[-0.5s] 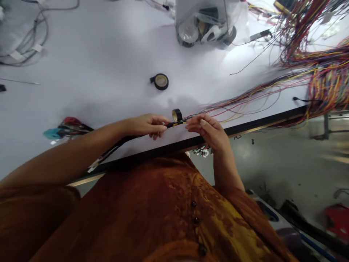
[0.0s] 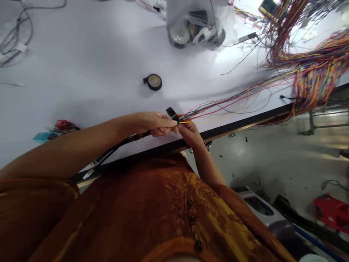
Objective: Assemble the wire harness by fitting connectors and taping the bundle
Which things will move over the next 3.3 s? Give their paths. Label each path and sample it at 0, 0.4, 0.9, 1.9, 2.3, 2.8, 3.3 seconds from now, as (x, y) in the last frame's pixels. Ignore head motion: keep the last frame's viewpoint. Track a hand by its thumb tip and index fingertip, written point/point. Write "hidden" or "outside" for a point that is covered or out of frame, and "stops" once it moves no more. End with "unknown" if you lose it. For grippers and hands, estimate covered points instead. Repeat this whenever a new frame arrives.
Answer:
black tape roll: (172, 114) (178, 114) (173, 112) (175, 123) (178, 121) (187, 84) (182, 96)
multicolored wire harness with connectors: (172, 124) (171, 118) (170, 120) (171, 112) (172, 113) (173, 115) (166, 114)
left hand: (179, 125)/(175, 135) (170, 122)/(167, 121) (178, 120)/(174, 129) (177, 114)/(172, 119) (177, 116)/(172, 121) (173, 118)/(174, 115) (68, 107)/(84, 112)
right hand: (176, 125)/(173, 124) (184, 122)/(178, 121) (175, 123)/(171, 107) (175, 120)/(174, 120) (173, 123)/(176, 125) (179, 84)/(184, 84) (171, 114)/(170, 108)

